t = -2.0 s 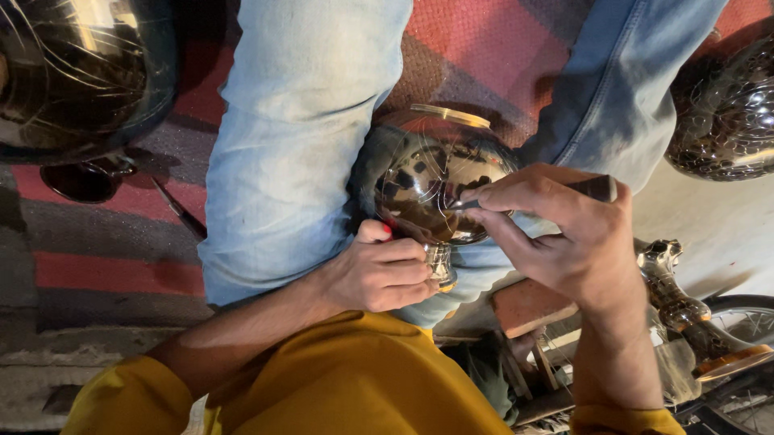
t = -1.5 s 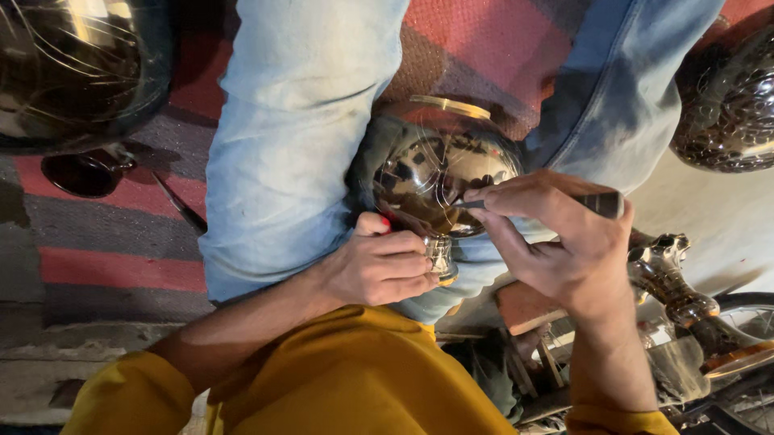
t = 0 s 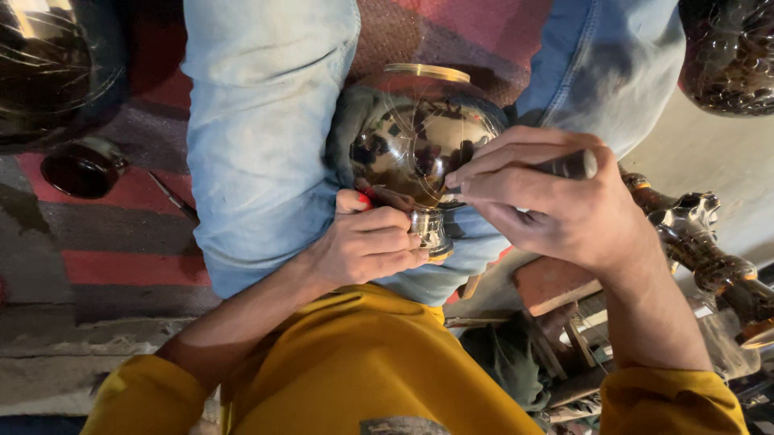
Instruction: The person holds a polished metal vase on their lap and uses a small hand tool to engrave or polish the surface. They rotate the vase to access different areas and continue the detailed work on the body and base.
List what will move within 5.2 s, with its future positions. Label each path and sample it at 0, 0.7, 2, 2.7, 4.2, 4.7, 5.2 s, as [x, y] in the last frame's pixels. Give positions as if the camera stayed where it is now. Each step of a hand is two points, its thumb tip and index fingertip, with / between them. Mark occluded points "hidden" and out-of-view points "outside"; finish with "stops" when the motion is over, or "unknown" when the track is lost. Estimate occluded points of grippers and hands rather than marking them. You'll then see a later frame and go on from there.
metal engraving chisel: [520, 179] [531, 177] [557, 185] [540, 207] [511, 232] [503, 234] [491, 238]
right hand: [465, 200]/[468, 189] [480, 191]/[492, 182] [514, 169]/[539, 174] [507, 187]/[531, 196] [479, 206]/[503, 218] [469, 210]/[496, 224] [460, 216]/[486, 229]

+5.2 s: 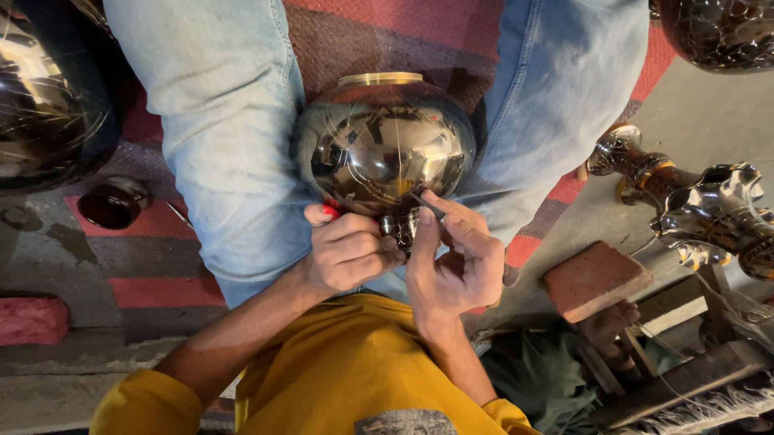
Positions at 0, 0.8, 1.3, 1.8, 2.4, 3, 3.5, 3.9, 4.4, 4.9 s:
metal engraving chisel: [461, 231] [531, 189] [520, 158] [454, 145] [446, 136] [446, 137] [446, 143] [458, 162] [468, 176] [472, 181]
left hand: [399, 253]/[396, 257] [412, 250]/[407, 254] [412, 257]/[417, 258] [399, 262]/[399, 262] stops
right hand: [428, 211]/[453, 222] [511, 176]/[539, 179] [493, 153]/[520, 148] [403, 152]/[419, 138] [398, 143]/[414, 132] [403, 170]/[408, 148] [405, 178]/[404, 164] [410, 184]/[408, 174] [431, 203]/[425, 195] [437, 210]/[432, 198]

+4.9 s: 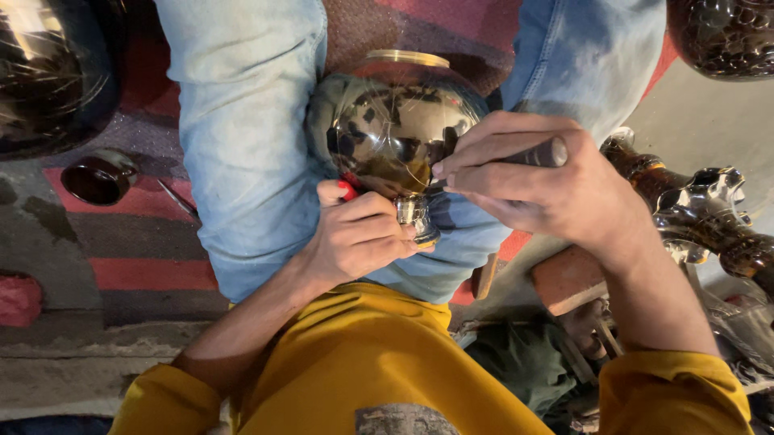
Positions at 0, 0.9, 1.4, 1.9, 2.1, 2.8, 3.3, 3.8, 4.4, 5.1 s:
metal engraving chisel: [496, 168] [533, 160] [535, 165] [520, 186] [517, 190] [505, 205] [485, 211] [476, 218] [468, 220] [460, 127]
left hand: [418, 243]/[407, 247] [414, 240]/[400, 245] [421, 240]/[402, 245] [424, 238]/[406, 245] [423, 239]/[405, 246] [411, 244]/[401, 248] [410, 243]/[399, 252] [407, 247]/[395, 252] [406, 247]/[390, 254] [413, 239]/[398, 247]
right hand: [456, 196]/[456, 183] [496, 145]/[521, 149] [499, 147]/[521, 154] [490, 166]/[515, 176] [485, 171]/[510, 181] [470, 185]/[496, 194] [457, 196]/[481, 206] [446, 198]/[472, 209] [441, 201]/[468, 212] [407, 126]/[423, 117]

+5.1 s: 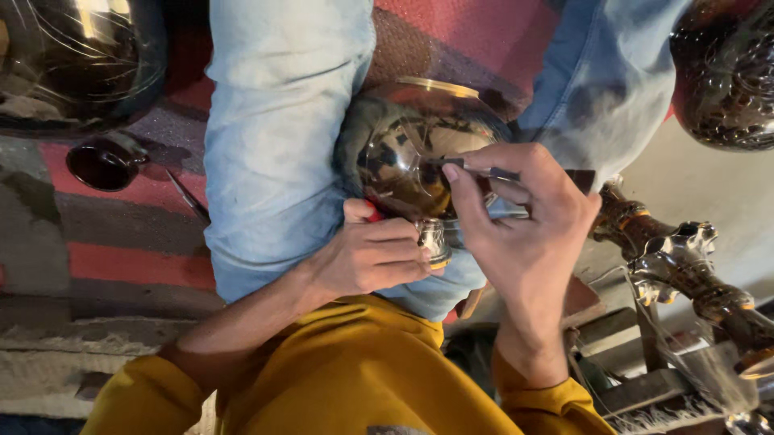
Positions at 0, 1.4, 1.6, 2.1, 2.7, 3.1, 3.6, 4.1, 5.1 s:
metal engraving chisel: [510, 174] [514, 164] [514, 164] [512, 171] [526, 203] [522, 208] [525, 220] [566, 205] [565, 206]
right hand: [457, 164]/[476, 160] [462, 181]/[481, 174] [454, 178]/[462, 167] [463, 202]/[466, 194] [470, 206]/[477, 205] [467, 212]/[479, 214] [477, 224]/[482, 220] [533, 195]/[554, 193] [524, 189]/[548, 200]

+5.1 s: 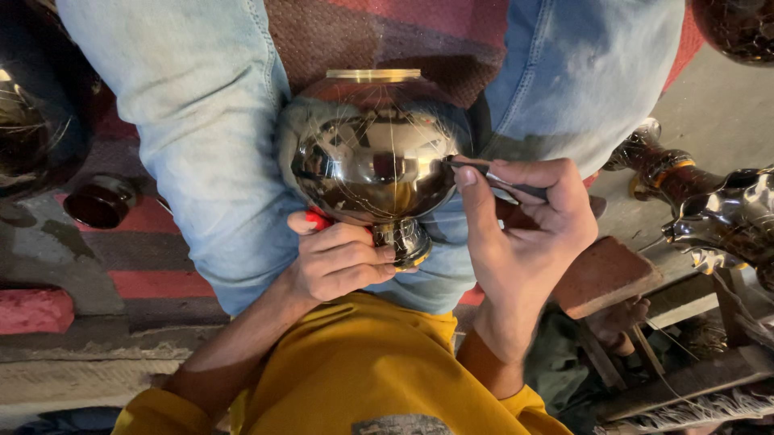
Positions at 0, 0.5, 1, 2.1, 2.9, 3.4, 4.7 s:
metal engraving chisel: [521, 185] [515, 203] [505, 220] [477, 234] [462, 247] [445, 256] [486, 189]
right hand: [470, 172]/[500, 180] [467, 183]/[495, 196] [461, 190]/[491, 204] [440, 213]/[468, 221] [425, 222]/[454, 235] [409, 230]/[434, 243] [428, 188]/[455, 185]

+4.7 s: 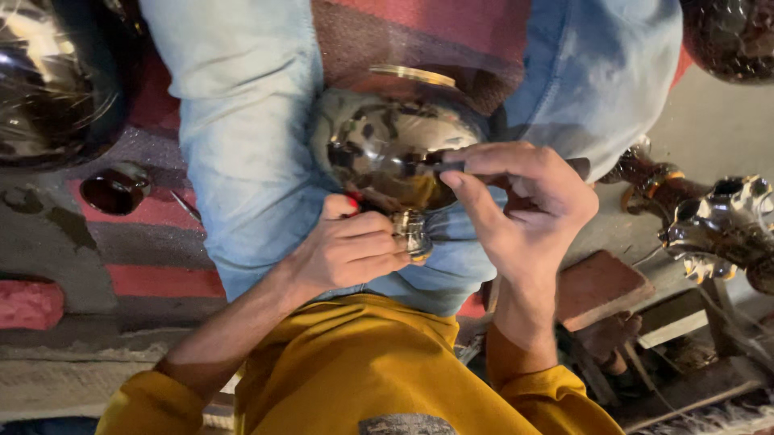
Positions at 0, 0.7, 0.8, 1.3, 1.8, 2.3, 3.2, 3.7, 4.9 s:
metal engraving chisel: [510, 168] [471, 136] [473, 137] [479, 136] [470, 132] [476, 156] [489, 170] [487, 185] [535, 172]
right hand: [455, 167]/[481, 164] [417, 132]/[443, 133] [419, 132]/[444, 136] [424, 150]/[446, 144] [421, 166]/[424, 149] [420, 173]/[432, 168] [438, 195]/[441, 192] [452, 215]/[446, 201] [496, 159]/[525, 166]

